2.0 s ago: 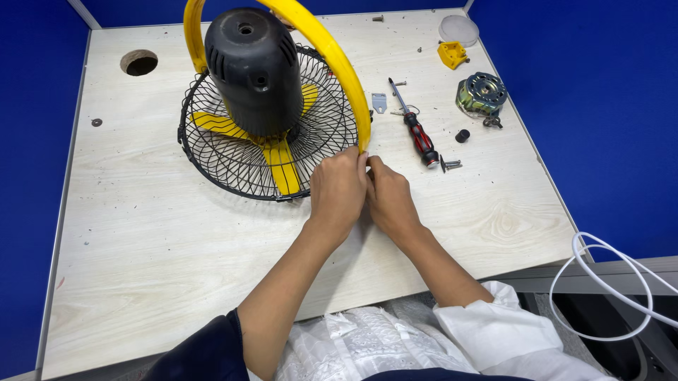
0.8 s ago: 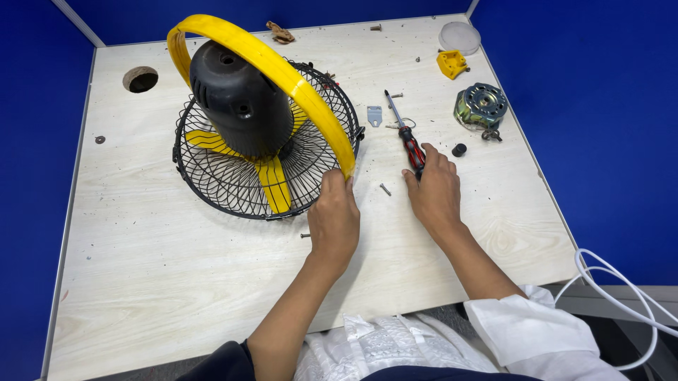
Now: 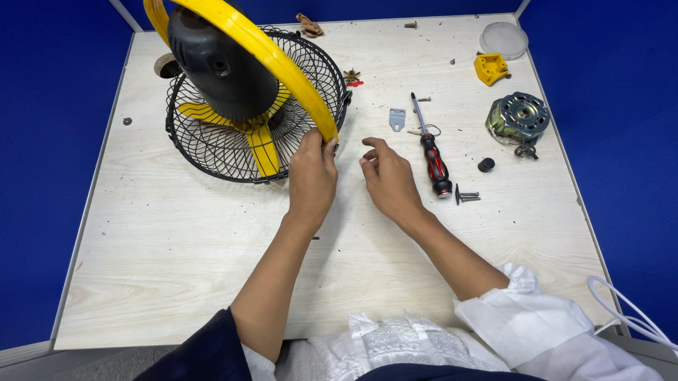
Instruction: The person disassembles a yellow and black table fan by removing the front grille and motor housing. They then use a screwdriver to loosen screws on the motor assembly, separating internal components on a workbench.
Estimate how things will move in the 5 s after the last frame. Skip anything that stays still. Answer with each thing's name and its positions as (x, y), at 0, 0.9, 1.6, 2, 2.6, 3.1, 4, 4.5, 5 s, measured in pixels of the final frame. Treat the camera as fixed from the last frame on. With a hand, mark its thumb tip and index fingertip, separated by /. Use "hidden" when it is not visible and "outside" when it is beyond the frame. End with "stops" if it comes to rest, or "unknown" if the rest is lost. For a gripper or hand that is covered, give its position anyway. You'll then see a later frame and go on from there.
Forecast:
yellow curved fan handle: (265, 49) (258, 51) (251, 45) (249, 45) (239, 47) (216, 49) (170, 121) (153, 192) (153, 192)
black plastic motor housing: (225, 64) (225, 64) (225, 64) (225, 64) (205, 47) (190, 47) (204, 57) (219, 46) (302, 3)
black wire fan cage with yellow blades: (257, 110) (257, 110) (257, 110) (257, 110) (255, 99) (249, 101) (256, 106) (273, 100) (273, 100)
left hand: (333, 141)/(328, 139) (332, 143)/(327, 141) (330, 142)/(325, 134) (331, 143)/(325, 142) (321, 135)/(318, 133) (305, 129)/(305, 121) (302, 157)/(305, 156) (311, 195)/(324, 194) (222, 108)/(186, 95)
right hand: (363, 162)/(366, 144) (356, 121)/(352, 120) (340, 99)/(318, 125) (318, 94)/(311, 110) (311, 84)/(310, 110) (304, 82)/(305, 120) (315, 104)/(312, 131) (200, 105)/outside outside

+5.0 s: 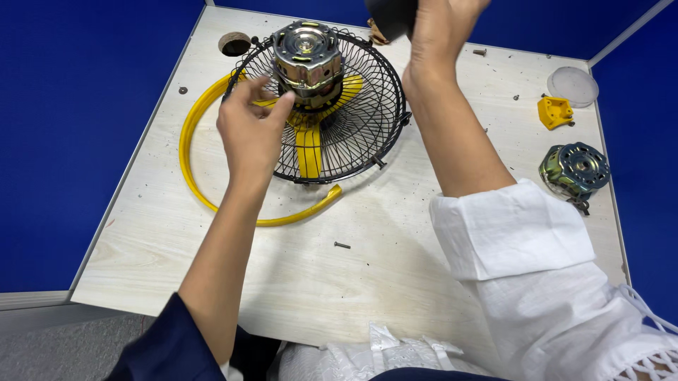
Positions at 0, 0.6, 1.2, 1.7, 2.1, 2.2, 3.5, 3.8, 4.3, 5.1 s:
black plastic motor housing: (394, 16) (518, 84) outside outside outside outside (609, 148) stops
metal fan motor with shaft: (308, 64) (320, 63) (546, 64) (580, 66) (581, 77) (572, 74) (529, 100) stops
black wire fan cage with yellow blades: (315, 111) (315, 111) (315, 111) (315, 111) (315, 111) (315, 111) (315, 111) (315, 111) (366, 106) (391, 117)
left hand: (297, 100)/(268, 83) (337, 88)/(304, 26) (578, 78)/(532, 35) (614, 81)/(566, 56) (612, 89)/(590, 47) (598, 105)/(591, 67) (376, 185)/(393, 155) (382, 190)/(378, 125) (407, 175)/(371, 109) (426, 192)/(387, 121)
right hand: outside (511, 83)/(560, 89) outside outside (621, 153)/outside (603, 154)/outside (461, 199)/(512, 165) (432, 200)/(475, 173) (435, 179)/(459, 162) (491, 159)/(484, 149)

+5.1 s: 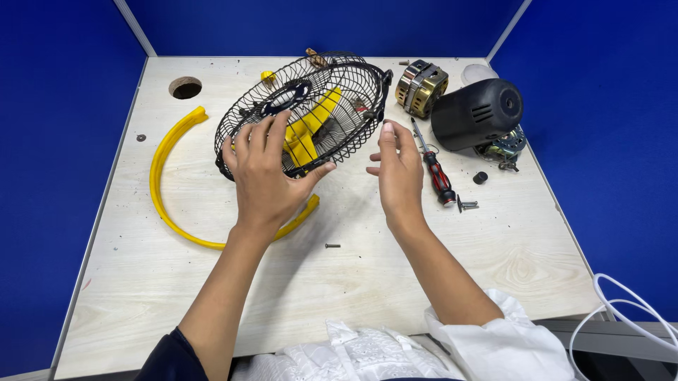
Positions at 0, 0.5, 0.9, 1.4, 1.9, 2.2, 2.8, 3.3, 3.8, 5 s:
metal fan motor with shaft: (422, 88) (422, 88) (422, 88) (422, 88) (420, 71) (419, 71) (412, 75) (365, 156) (371, 140) (374, 116)
black wire fan cage with yellow blades: (301, 116) (296, 116) (292, 117) (262, 103) (259, 91) stops
red and black screwdriver: (433, 165) (433, 165) (433, 165) (433, 165) (433, 165) (433, 165) (433, 165) (433, 165) (433, 165) (449, 189)
left hand: (338, 170)/(286, 114) (336, 175)/(285, 117) (332, 179)/(288, 121) (306, 166)/(270, 115) (297, 177)/(275, 123) (296, 178)/(274, 124) (306, 175)/(266, 127) (331, 146)/(346, 165) (362, 122)/(369, 131) (391, 113)/(344, 99)
right hand: (385, 129)/(383, 125) (368, 145)/(371, 141) (367, 148)/(372, 144) (400, 115)/(419, 98) (400, 96)/(431, 39) (402, 98)/(428, 39) (390, 99)/(427, 51) (345, 164)/(392, 132) (380, 169)/(410, 129) (478, 202)/(483, 195)

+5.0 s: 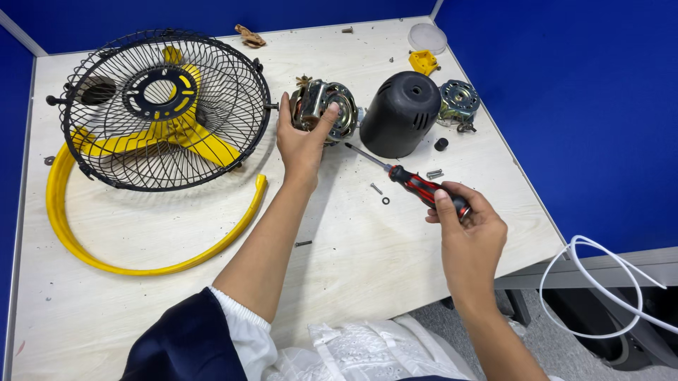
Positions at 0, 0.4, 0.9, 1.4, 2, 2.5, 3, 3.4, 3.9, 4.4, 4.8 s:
metal fan motor with shaft: (322, 110) (326, 117) (324, 123) (330, 130) (324, 126) (319, 129) (319, 104) (314, 107) (313, 109) stops
red and black screwdriver: (409, 181) (402, 191) (406, 201) (397, 196) (390, 194) (419, 175) (448, 117) (432, 113) (408, 121) stops
left hand: (338, 107)/(287, 95) (344, 115)/(295, 94) (339, 122)/(296, 106) (350, 147)/(310, 117) (345, 145)/(301, 122) (333, 126)/(296, 128) (316, 84)/(309, 109) (308, 84)/(302, 106) (309, 91)/(305, 109) (311, 94)/(308, 112) (314, 95)/(306, 113)
right hand: (439, 195)/(443, 185) (433, 203)/(434, 196) (447, 204)/(442, 204) (418, 213)/(429, 205) (424, 192)/(421, 229) (464, 166)/(456, 187) (509, 114)/(515, 117) (487, 95)/(492, 101) (446, 107)/(452, 109) (442, 106)/(448, 110) (436, 93)/(448, 106)

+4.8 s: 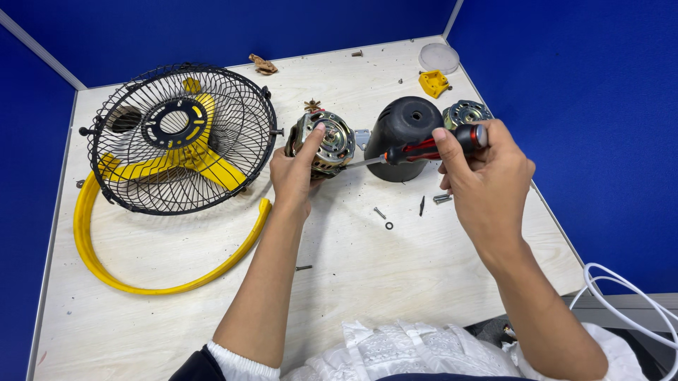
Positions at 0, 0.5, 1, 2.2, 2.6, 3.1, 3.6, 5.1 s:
red and black screwdriver: (408, 152) (396, 143) (399, 140) (401, 149) stops
right hand: (436, 130)/(451, 142) (413, 124)/(433, 126) (414, 138)/(428, 119) (422, 150)/(431, 135) (412, 131)/(442, 110) (409, 141)/(432, 143) (413, 149)/(441, 143) (415, 138)/(442, 106)

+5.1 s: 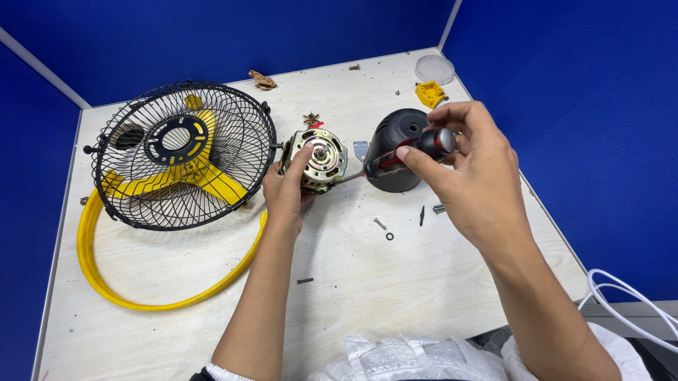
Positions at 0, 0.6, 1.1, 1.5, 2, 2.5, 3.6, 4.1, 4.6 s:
red and black screwdriver: (388, 162) (378, 158) (381, 162) (374, 156) (376, 156) (382, 161) (378, 162) (378, 153) (384, 161)
right hand: (404, 151)/(430, 119) (394, 147)/(404, 118) (399, 139)/(422, 114) (401, 147)/(415, 112) (404, 136)/(415, 108) (412, 126)/(431, 127) (402, 141)/(431, 106) (412, 142)/(429, 91) (417, 132)/(420, 105)

